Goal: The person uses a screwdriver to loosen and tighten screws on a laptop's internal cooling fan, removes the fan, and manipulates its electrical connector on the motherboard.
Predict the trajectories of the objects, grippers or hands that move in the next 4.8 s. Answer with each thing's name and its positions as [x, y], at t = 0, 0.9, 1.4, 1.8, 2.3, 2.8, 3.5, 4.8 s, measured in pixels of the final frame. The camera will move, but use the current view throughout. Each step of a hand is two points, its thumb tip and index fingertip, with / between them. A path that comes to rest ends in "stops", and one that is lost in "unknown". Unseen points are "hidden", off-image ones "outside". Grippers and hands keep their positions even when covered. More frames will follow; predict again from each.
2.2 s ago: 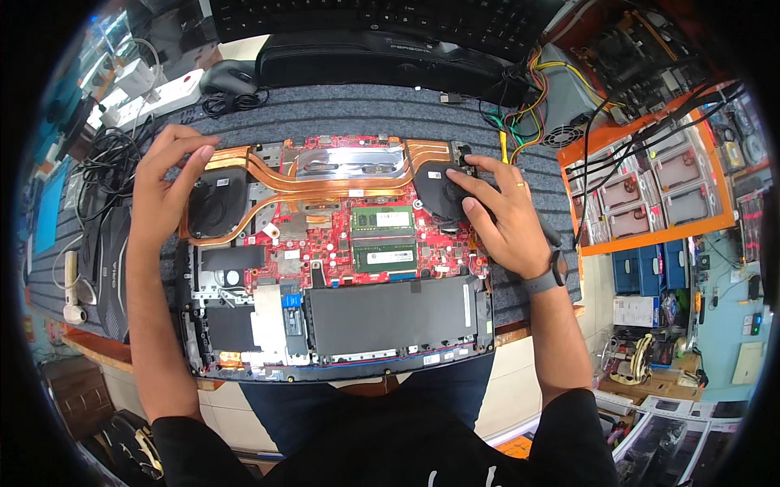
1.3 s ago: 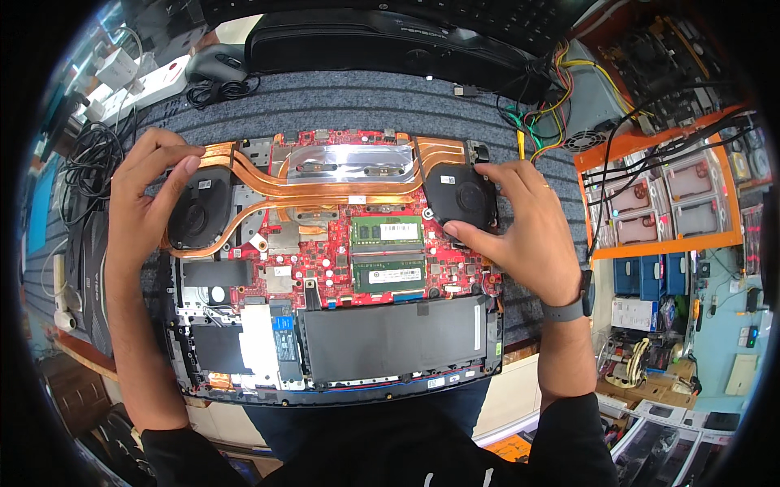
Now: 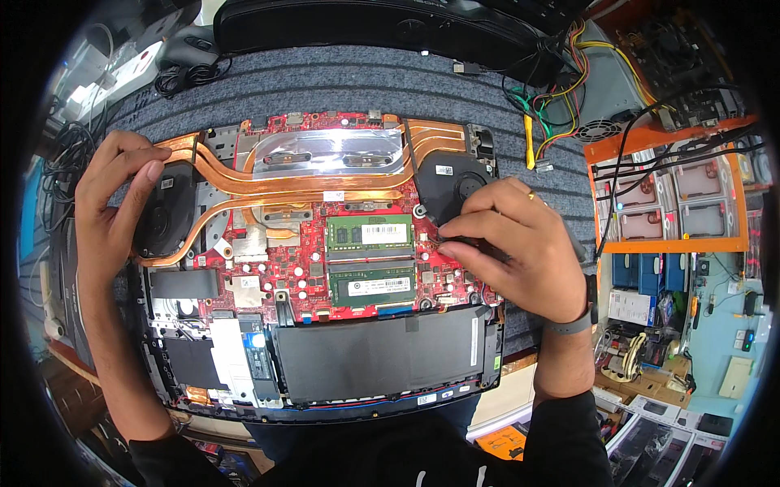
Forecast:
right hand: [454, 248]/[458, 231] [520, 201]/[506, 186] [516, 197]/[510, 185] [511, 187]/[503, 176] [497, 186]/[492, 162] [483, 184]/[486, 162] [445, 221]/[488, 160] [448, 215]/[494, 160]

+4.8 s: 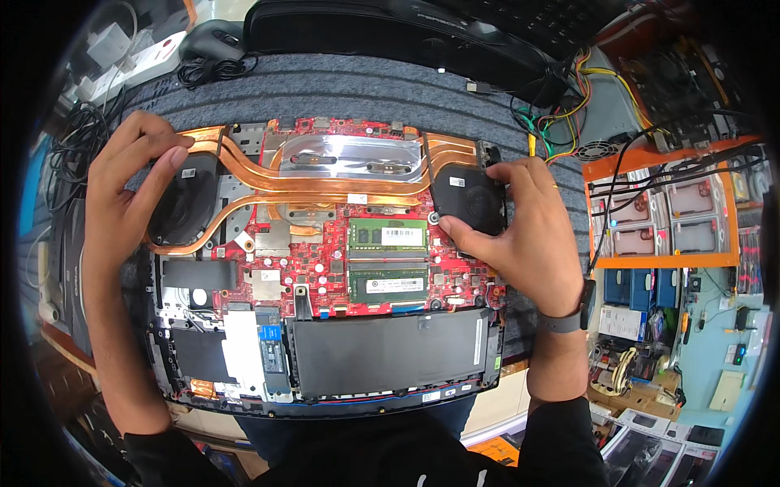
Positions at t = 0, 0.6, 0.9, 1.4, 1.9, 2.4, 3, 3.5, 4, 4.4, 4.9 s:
black-handled screwdriver: [549, 220] [549, 220] [549, 220] [549, 220] [549, 220] [554, 237] [594, 267] outside outside [158, 59] [544, 38]
copper heatsink assembly with two black cooling fans: [331, 191] [329, 191] [328, 192] [329, 192] [322, 191] [310, 191] [310, 191] [310, 191] [310, 191] [310, 191] [321, 189]
left hand: [176, 155]/[175, 144] [172, 156]/[174, 145] [172, 156]/[174, 144] [173, 156]/[175, 144] [177, 139]/[177, 128] [189, 124]/[191, 112] [193, 114]/[201, 111] [175, 106]/[207, 121] [158, 111]/[205, 134] [168, 110]/[209, 134] [188, 155]/[197, 133]
right hand: [455, 224]/[499, 174] [452, 222]/[498, 176] [452, 223]/[497, 174] [452, 221]/[497, 175] [547, 221]/[558, 197] [568, 251]/[572, 220] [599, 232]/[609, 232] [588, 128]/[613, 82] [478, 100]/[504, 44] [478, 110]/[487, 39] [597, 55]/[550, 59]

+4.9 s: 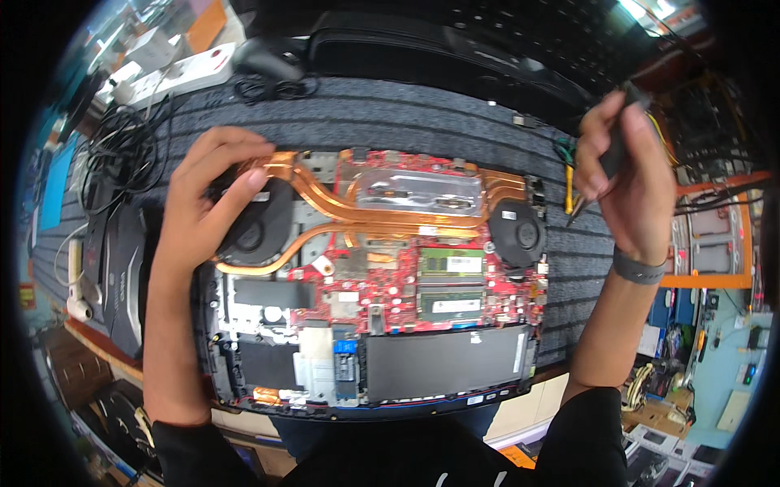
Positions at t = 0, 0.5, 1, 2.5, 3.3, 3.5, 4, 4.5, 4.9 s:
black-handled screwdriver: [612, 153] [531, 233] [528, 243] [624, 195] [560, 124] [539, 146] [536, 148] [531, 151] [576, 157]
left hand: [258, 174]/[265, 152] [232, 172]/[244, 156] [230, 178]/[240, 160] [227, 172]/[240, 160] [231, 159]/[254, 153] [236, 161]/[261, 155] [240, 159]/[263, 155] unknown
right hand: [637, 118]/[598, 118] [506, 267]/[546, 225] [507, 264]/[537, 230] [626, 180]/[627, 178] [557, 132]/[587, 58] [527, 162]/[552, 94] [528, 163]/[548, 100] [524, 164]/[544, 103] [591, 132]/[593, 66]

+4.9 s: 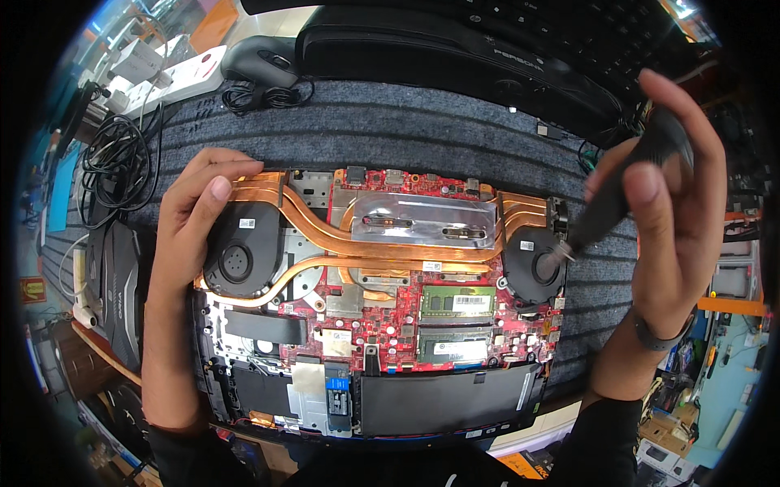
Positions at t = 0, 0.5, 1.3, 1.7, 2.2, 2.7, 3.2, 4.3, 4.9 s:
black-handled screwdriver: [613, 195] [598, 234] [591, 288] stops
copper heatsink assembly with two black cooling fans: [402, 256] [403, 257] [405, 256] [405, 258] [403, 257] [405, 257] [405, 257] [404, 257] [351, 255]
left hand: [225, 181]/[254, 171] [229, 181]/[256, 171] [211, 179]/[242, 170] [202, 180]/[230, 170] [199, 180]/[228, 171] [204, 181]/[233, 172] [205, 182]/[234, 171] [207, 183]/[237, 173] [195, 184]/[223, 174]
right hand: [635, 165]/[638, 75] [591, 227]/[594, 197] [552, 297]/[570, 266] [561, 308]/[570, 267] [556, 306]/[561, 263] [557, 309]/[565, 267] [557, 306]/[567, 268] [553, 309]/[573, 269] [586, 262]/[584, 235]

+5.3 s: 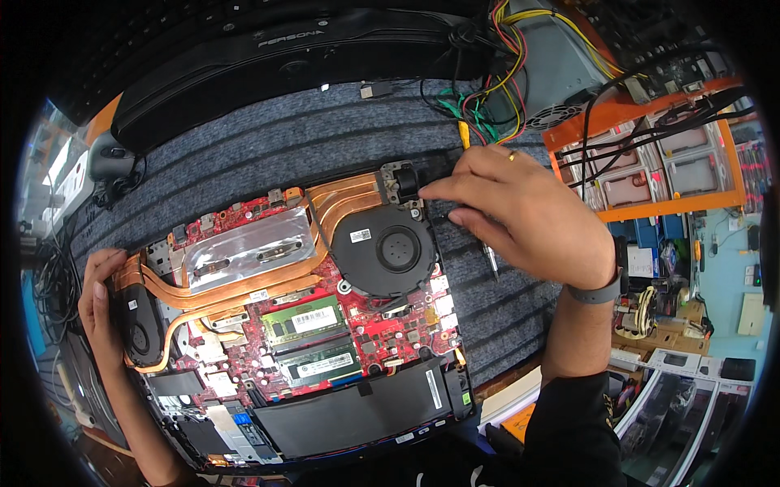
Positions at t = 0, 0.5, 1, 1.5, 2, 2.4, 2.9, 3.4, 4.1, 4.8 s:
right hand: [461, 217]/[439, 197] [472, 205]/[463, 197] [446, 223]/[449, 214] [439, 228]/[445, 217] [441, 226]/[442, 214] [429, 272]/[436, 208] [402, 295]/[419, 211] [399, 287]/[419, 205] [391, 281]/[418, 206] [389, 284]/[418, 209]

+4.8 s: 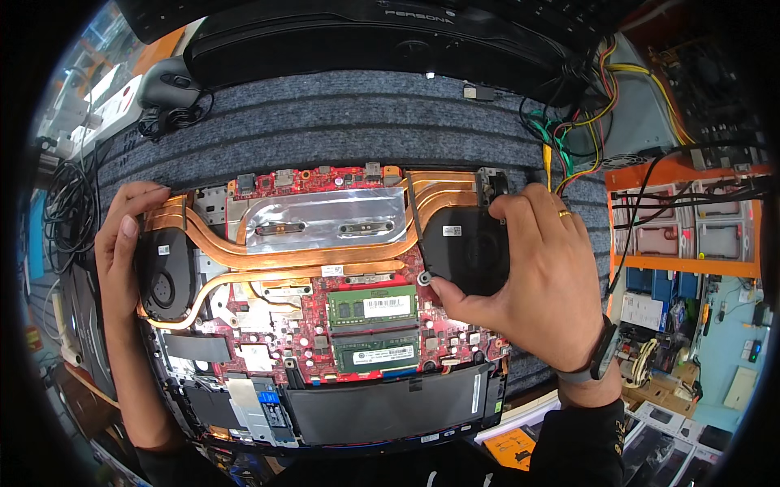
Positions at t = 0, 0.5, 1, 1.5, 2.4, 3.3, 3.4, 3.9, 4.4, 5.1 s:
black-handled screwdriver: [552, 268] [552, 268] [552, 268] [552, 268] [552, 268] [552, 268] [552, 268] [553, 242] [553, 215] [612, 245]
copper heatsink assembly with two black cooling fans: [307, 263] [307, 263] [308, 263] [307, 263] [290, 262] [291, 255] [277, 254] [270, 250] [252, 250] [341, 291]
right hand: [455, 283]/[503, 218] [455, 284]/[503, 216] [457, 284]/[502, 218] [453, 287]/[505, 219] [451, 140]/[423, 167] [532, 248]/[531, 229] [524, 261]/[522, 247] [521, 263]/[521, 253] [538, 218]/[560, 150] [578, 241]/[630, 148]

